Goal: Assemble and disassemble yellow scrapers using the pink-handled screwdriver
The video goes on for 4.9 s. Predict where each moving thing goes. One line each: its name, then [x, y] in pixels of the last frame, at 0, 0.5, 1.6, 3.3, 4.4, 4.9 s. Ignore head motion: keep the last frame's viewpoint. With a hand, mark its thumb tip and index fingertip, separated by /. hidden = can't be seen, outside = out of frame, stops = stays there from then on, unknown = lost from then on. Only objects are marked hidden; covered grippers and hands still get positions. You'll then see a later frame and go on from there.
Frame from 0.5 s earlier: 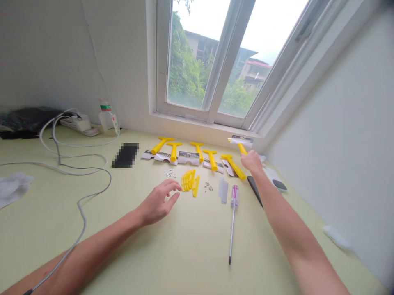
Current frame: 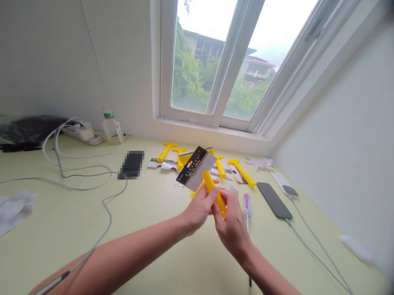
yellow scraper: [213, 192] [228, 201] [236, 262] outside [299, 228] [231, 244]
printed cardboard sleeve: [196, 168] [212, 196] [215, 265] [220, 238] [263, 180] [259, 175]
metal scraper blade: hidden [220, 190] [249, 236] hidden [284, 195] [221, 197]
left hand: [217, 188]/[219, 184] [217, 222]/[216, 224] [200, 272]/[206, 274] [220, 256]/[229, 255] [256, 163]/[251, 158] unknown
right hand: [215, 203]/[216, 192] [246, 194]/[241, 183] [262, 259]/[267, 257] [293, 280]/[315, 283] [311, 213]/[309, 211] [235, 206]/[234, 210]

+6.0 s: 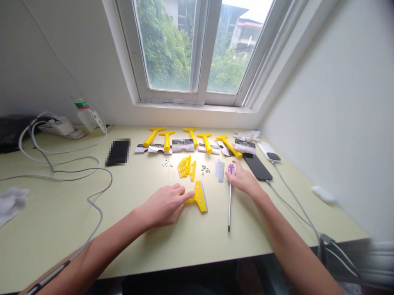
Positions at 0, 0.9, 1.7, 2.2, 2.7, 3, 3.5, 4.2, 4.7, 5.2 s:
pink-handled screwdriver: [230, 190] [239, 163] [225, 167] [226, 167] [213, 164] [201, 160] [206, 165] [206, 166] [204, 160] [207, 162]
metal scraper blade: [204, 196] [198, 200] stops
small metal screw: [198, 187] hidden [188, 191] [189, 191] [188, 192] [185, 191] [194, 188] stops
small metal screw: [201, 202] [194, 206] [193, 205] [193, 205] [191, 206] [195, 205] stops
left hand: [182, 204]/[193, 196] [188, 201]/[183, 194] [186, 204]/[191, 202] stops
right hand: [228, 172]/[234, 162] [258, 145]/[254, 146] [243, 150]/[244, 149] [243, 149]/[244, 149] unknown

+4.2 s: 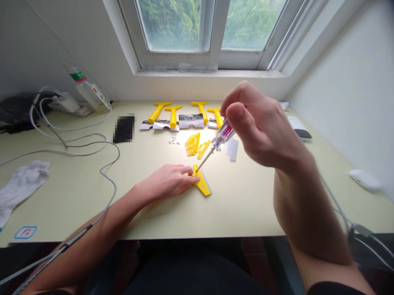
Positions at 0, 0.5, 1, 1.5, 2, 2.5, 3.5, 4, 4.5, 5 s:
yellow scraper: [198, 180] [198, 181] [198, 180] [198, 180] [198, 181] [198, 181] [187, 182] [187, 182] [191, 181] [192, 180]
pink-handled screwdriver: [216, 143] [215, 136] [217, 138] [226, 139] [218, 141] [216, 138] [246, 119] [263, 123] [231, 144] [211, 149]
small metal screw: [196, 171] [194, 172] [196, 171] [196, 171] [192, 172] [191, 172] [207, 155] [215, 147] hidden hidden
small metal screw: [203, 186] [203, 186] [203, 186] [203, 186] [203, 186] [203, 186] [203, 186] [203, 186] [203, 186] [194, 185]
left hand: [193, 184]/[200, 182] [191, 185]/[200, 182] [192, 184]/[199, 182] [191, 184]/[199, 182] [192, 186]/[199, 183] [192, 186]/[199, 183] [209, 158]/[208, 160] [211, 151]/[212, 151] [189, 184]/[199, 184] [188, 184]/[196, 184]
right hand: [234, 104]/[226, 115] [230, 106]/[217, 99] [233, 116]/[219, 103] [240, 113]/[229, 101] [234, 130]/[228, 111] [223, 128]/[219, 105] [259, 95]/[265, 77] [277, 98]/[283, 81] [238, 124]/[242, 113] [214, 133]/[214, 119]

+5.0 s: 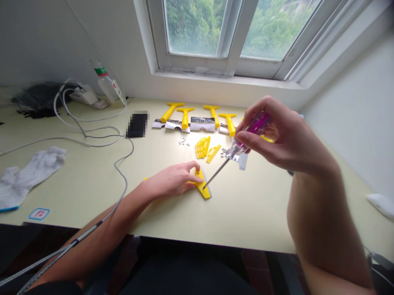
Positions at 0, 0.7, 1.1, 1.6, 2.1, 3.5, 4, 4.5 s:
yellow scraper: [199, 183] [198, 181] [197, 182] [198, 180] [197, 177] [197, 178] [194, 176] [194, 174]
pink-handled screwdriver: [231, 154] [244, 164] [240, 166] [223, 166] [200, 172] hidden [258, 187] [255, 197]
metal scraper blade: [207, 181] [207, 180] [206, 181] [207, 179] [206, 176] [205, 177] [203, 178] [199, 184]
left hand: [196, 186]/[204, 187] [196, 185]/[205, 185] [195, 184]/[204, 184] [195, 183]/[202, 185] [194, 182]/[202, 183] [193, 182]/[201, 183] [189, 178]/[195, 180] [187, 174]/[195, 174]
right hand: [237, 139]/[237, 125] [262, 144]/[248, 136] [256, 132]/[246, 123] [249, 149]/[233, 134] [247, 146]/[249, 133] unknown

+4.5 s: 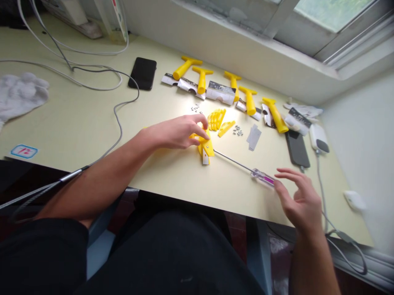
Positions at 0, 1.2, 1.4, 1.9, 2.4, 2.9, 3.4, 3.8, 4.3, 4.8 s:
yellow scraper: [204, 144] [210, 134] [208, 128] [206, 123] [206, 124] [206, 127] [207, 129] [211, 128] [210, 125] [208, 125]
left hand: [201, 141]/[208, 143] [205, 139]/[214, 135] [202, 133]/[212, 129] [200, 132]/[210, 130] [199, 131]/[210, 131] [196, 135]/[207, 133] [199, 138]/[207, 138] [203, 134]/[208, 135] stops
right hand: [274, 181]/[275, 177] [213, 138]/[216, 133] [211, 134]/[212, 128] [211, 134]/[210, 133] [212, 135]/[210, 135] [213, 138]/[211, 137] [214, 141]/[212, 138] [218, 135]/[219, 133] [213, 137]/[211, 134] [214, 133]/[212, 133]

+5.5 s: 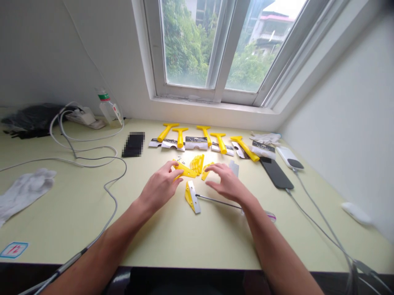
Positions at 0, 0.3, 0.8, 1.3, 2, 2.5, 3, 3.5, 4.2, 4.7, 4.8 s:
yellow scraper: [185, 170] [182, 167] [182, 168] [183, 168] [182, 167] [183, 167] [180, 166] [166, 156] stops
metal scraper blade: [195, 197] [195, 200] [204, 191] [202, 201] [217, 192] [235, 172] stops
yellow plastic clamp plate: [189, 197] [189, 197] [189, 197] [189, 197] [189, 197] [189, 197] [189, 197] [189, 197] [188, 190] [188, 195] [187, 184]
small metal nut: hidden hidden [193, 187] [193, 187] [193, 187] [193, 187] [192, 185] [184, 167] hidden hidden hidden
left hand: [180, 178]/[183, 174] [178, 174]/[180, 170] [179, 174]/[181, 170] [180, 175]/[181, 170] [180, 174]/[182, 171] [180, 173]/[181, 169] [179, 173]/[180, 169] [165, 161]/[166, 157] stops
right hand: [209, 182]/[205, 174] [197, 222]/[184, 188] [203, 208]/[194, 178] [205, 224]/[193, 187] [221, 210]/[210, 174] [231, 180]/[230, 162] [195, 187]/[192, 188] [186, 167]/[184, 168] [193, 205]/[189, 184] [187, 212]/[188, 193] [187, 196]/[189, 180]

